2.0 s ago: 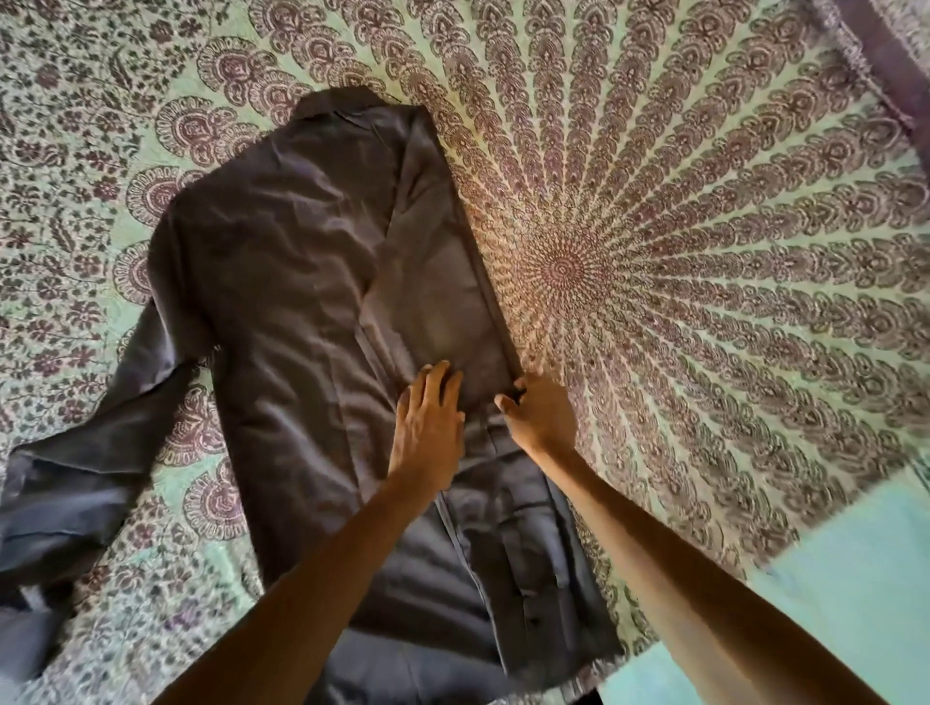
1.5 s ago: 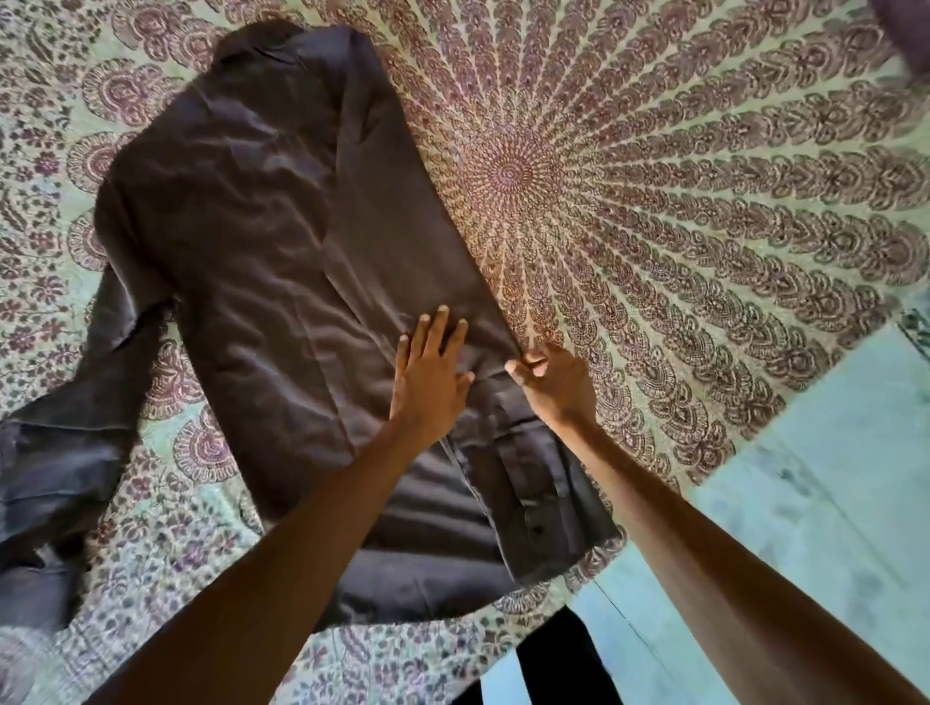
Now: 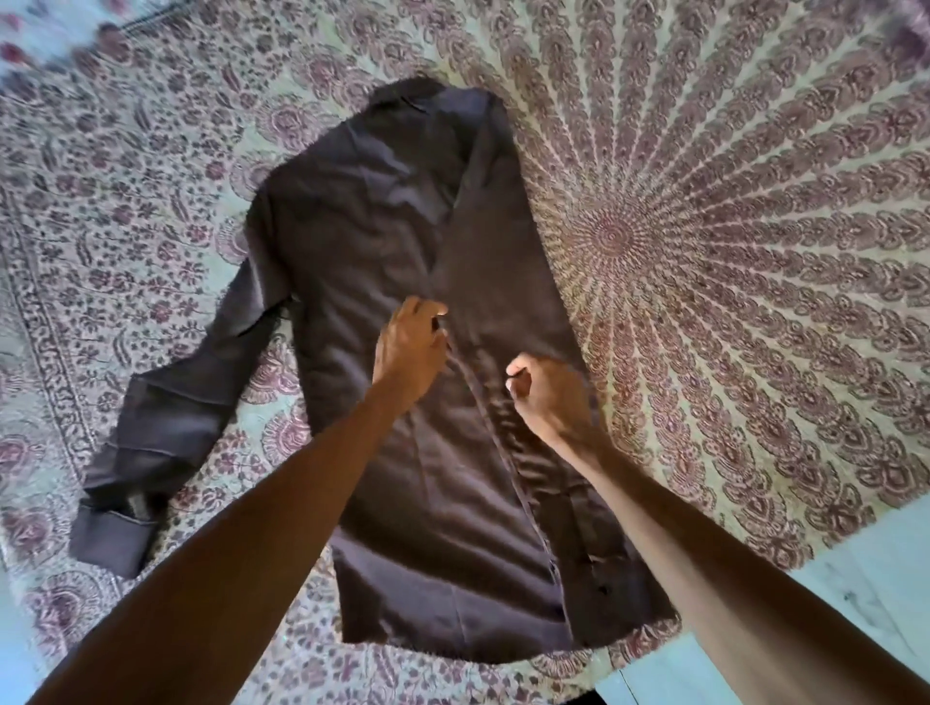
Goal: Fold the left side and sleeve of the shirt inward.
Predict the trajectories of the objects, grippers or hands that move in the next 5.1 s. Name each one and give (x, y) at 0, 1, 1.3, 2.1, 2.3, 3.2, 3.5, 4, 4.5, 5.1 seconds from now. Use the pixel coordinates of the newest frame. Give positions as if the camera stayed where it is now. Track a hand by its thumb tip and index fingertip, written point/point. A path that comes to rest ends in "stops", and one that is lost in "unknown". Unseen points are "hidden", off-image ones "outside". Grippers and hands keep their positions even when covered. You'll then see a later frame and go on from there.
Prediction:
dark brown button-up shirt: (443, 378) (419, 332) (457, 310) (479, 329) (479, 339) (492, 371) (493, 364) (480, 341) (481, 335) (465, 355)
left hand: (440, 333)/(442, 311) (293, 187)/(288, 198) (347, 134)/(344, 140) (420, 239)/(401, 213) (441, 381)/(440, 361) (499, 622)/(506, 567) (508, 641)/(511, 597) (410, 404)/(412, 386) (290, 341)/(261, 328) (390, 459)/(382, 426)
right hand: (514, 380)/(510, 373) (323, 309)/(332, 312) (401, 289)/(406, 290) (464, 348)/(489, 365) (465, 437)/(487, 444) (537, 579)/(554, 598) (559, 572)/(572, 605) (488, 413)/(496, 412) (338, 324)/(346, 334) (426, 338)/(432, 338)

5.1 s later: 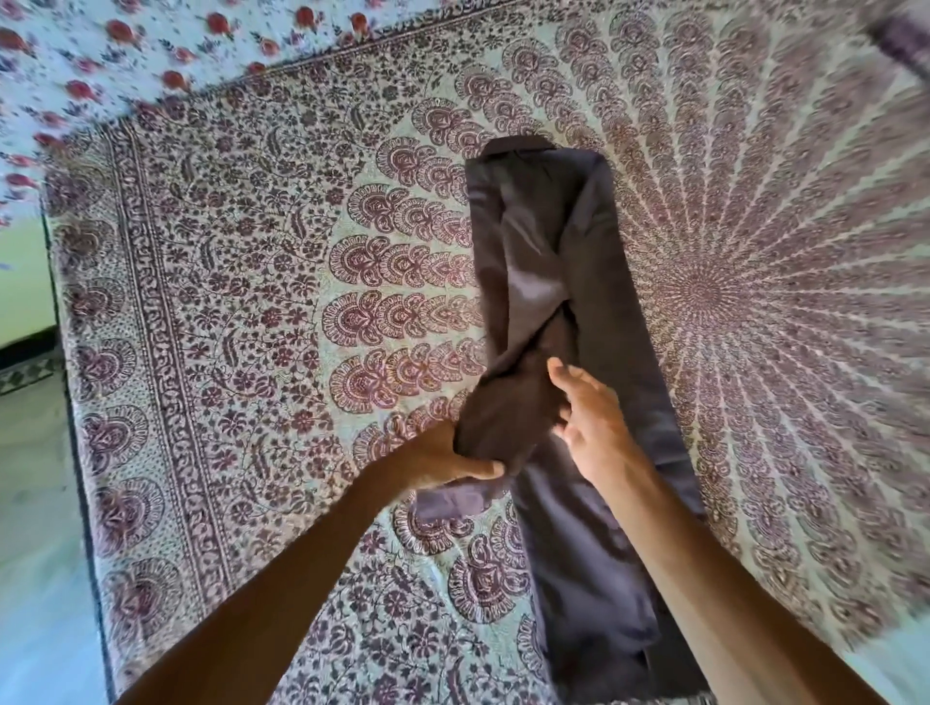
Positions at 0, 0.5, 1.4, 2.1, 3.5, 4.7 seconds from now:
dark brown button-up shirt: (574, 385) (574, 409) (573, 403) (578, 386) (555, 331) (549, 333)
left hand: (503, 477)/(485, 445) (544, 493)/(559, 455) (531, 405)/(524, 404) (547, 544)/(537, 543) (504, 185)/(489, 183) (455, 178)/(434, 181)
right hand: (543, 365)/(545, 366) (568, 364)/(528, 384) (551, 452)/(526, 448) (604, 559)/(609, 585) (571, 246)/(576, 258) (564, 259)/(565, 257)

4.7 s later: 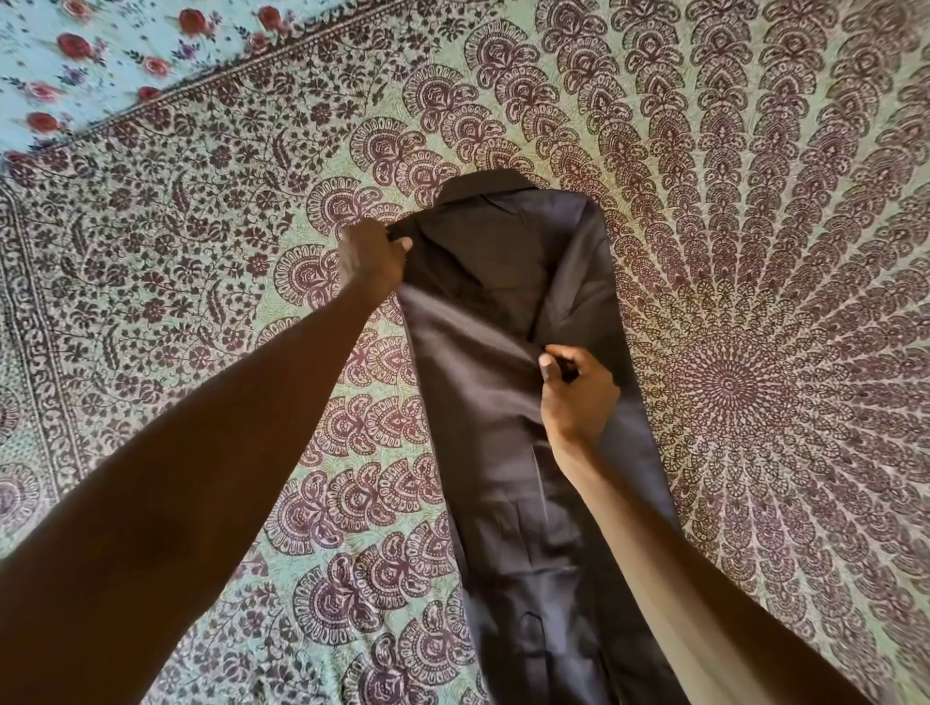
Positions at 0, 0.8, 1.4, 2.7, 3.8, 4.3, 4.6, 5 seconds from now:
dark brown button-up shirt: (530, 443) (525, 443) (526, 459) (557, 571) (548, 610) (548, 602) (550, 593) (554, 571)
left hand: (404, 238)/(379, 240) (419, 259)/(410, 239) (436, 408)/(423, 413) outside outside outside outside outside
right hand: (546, 355)/(548, 348) (561, 343)/(554, 343) (558, 423)/(568, 423) outside outside outside outside outside

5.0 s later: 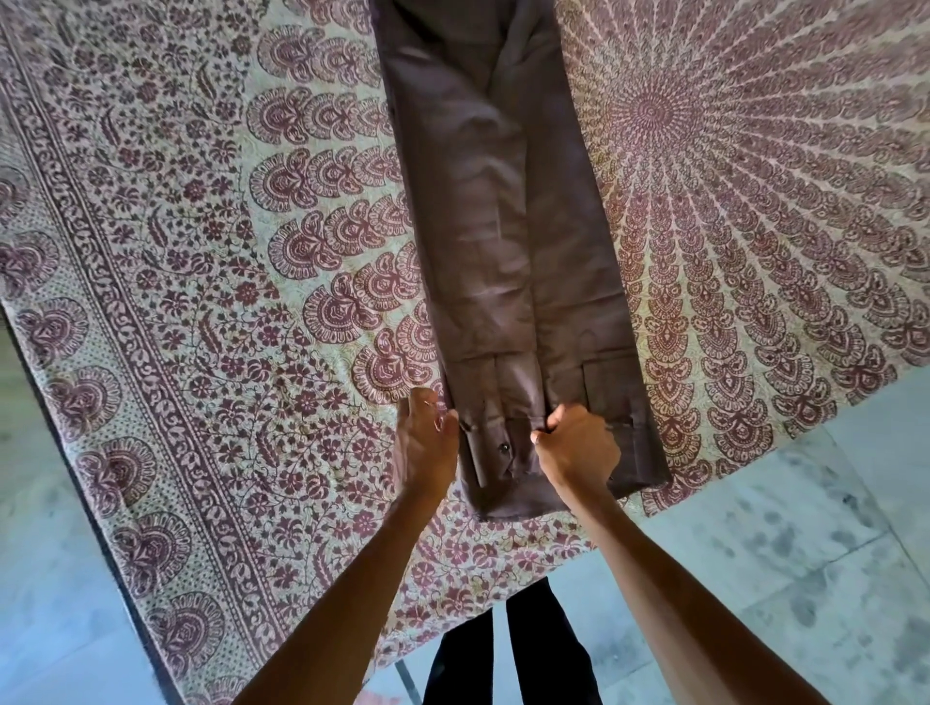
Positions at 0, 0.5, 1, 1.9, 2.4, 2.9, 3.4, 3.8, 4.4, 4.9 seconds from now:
dark brown button-up shirt: (516, 233) (502, 248) (496, 210) (493, 184) (491, 183) (498, 184) (506, 226) (512, 230) (516, 246) (515, 256)
left hand: (449, 414)/(437, 402) (448, 282)/(445, 230) (431, 116)/(429, 72) (410, 41)/(385, 4) (388, 33)/outside (444, 71)/(405, 49) (496, 316)/(493, 277) (433, 475)/(482, 434) (440, 478)/(490, 450) (426, 480)/(468, 447)
right hand: (540, 430)/(553, 427) (507, 281)/(503, 258) (459, 137)/(468, 90) (494, 31)/outside (496, 12)/outside (490, 59)/(511, 28) (533, 304)/(534, 262) (641, 453)/(605, 419) (667, 434)/(626, 414) (661, 425)/(628, 412)

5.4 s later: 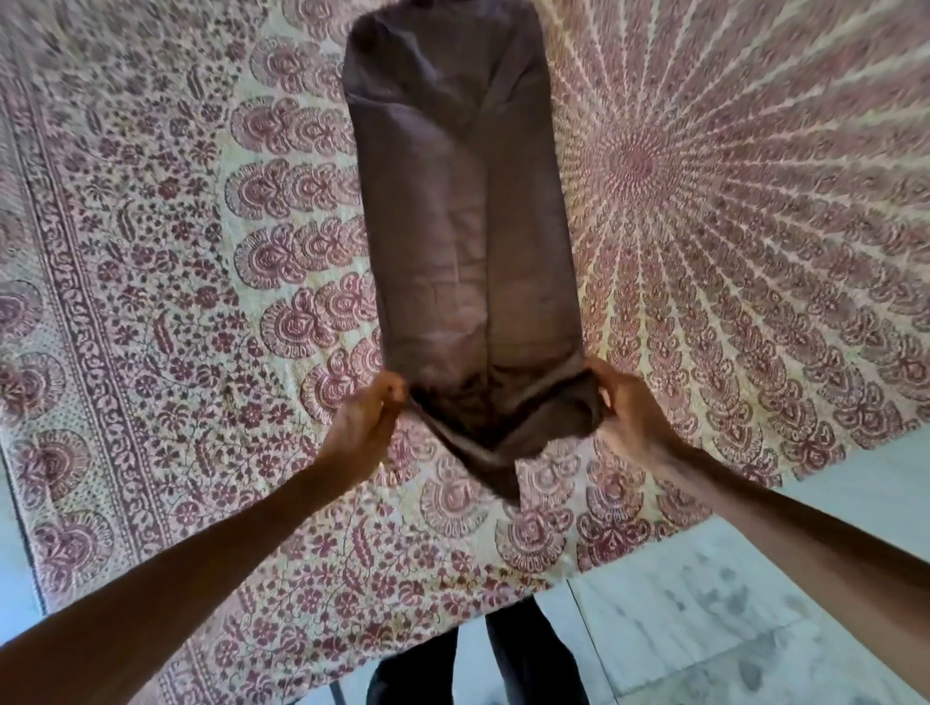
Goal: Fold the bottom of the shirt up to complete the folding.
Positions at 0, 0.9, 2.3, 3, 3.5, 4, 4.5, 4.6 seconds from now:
dark brown button-up shirt: (472, 247) (462, 190) (451, 70) (451, 78) (452, 69) (455, 77) stops
left hand: (404, 387)/(411, 394) (380, 260)/(372, 272) (361, 98)/(365, 118) (351, 65)/(367, 45) (350, 47)/(365, 26) (369, 25)/(363, 36) (344, 29)/(346, 29) (354, 40)/(362, 49)
right hand: (578, 396)/(565, 379) (561, 244)/(574, 251) (542, 68)/(543, 98) (525, 71)/(531, 82) (535, 67)/(541, 69) (536, 70)/(538, 77) stops

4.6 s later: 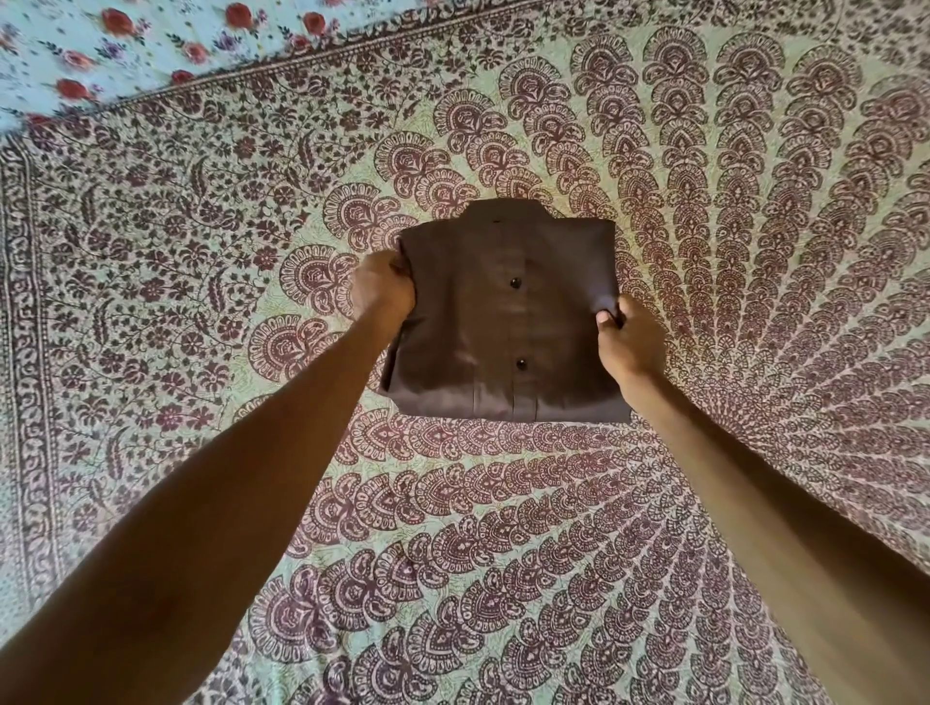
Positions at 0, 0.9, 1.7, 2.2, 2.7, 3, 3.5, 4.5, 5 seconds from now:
dark brown button-up shirt: (509, 315) (504, 313) (505, 319) (547, 316) (476, 504) (457, 520) (456, 523) (404, 599) (399, 582)
left hand: (398, 265)/(406, 268) (418, 262)/(401, 273) (435, 351)/(407, 315) (458, 350)/(479, 357) (366, 517)/(379, 518) (358, 511)/(294, 498) (343, 497)/(336, 497) (318, 525)/(297, 537) (302, 526)/(318, 530)
right hand: (607, 314)/(608, 323) (602, 281)/(611, 299) (564, 328)/(632, 307) (563, 295)/(561, 274) (349, 589)/(368, 519) (489, 502)/(481, 477) (517, 449)/(522, 437) (508, 546)/(521, 569) (498, 505)/(491, 521)

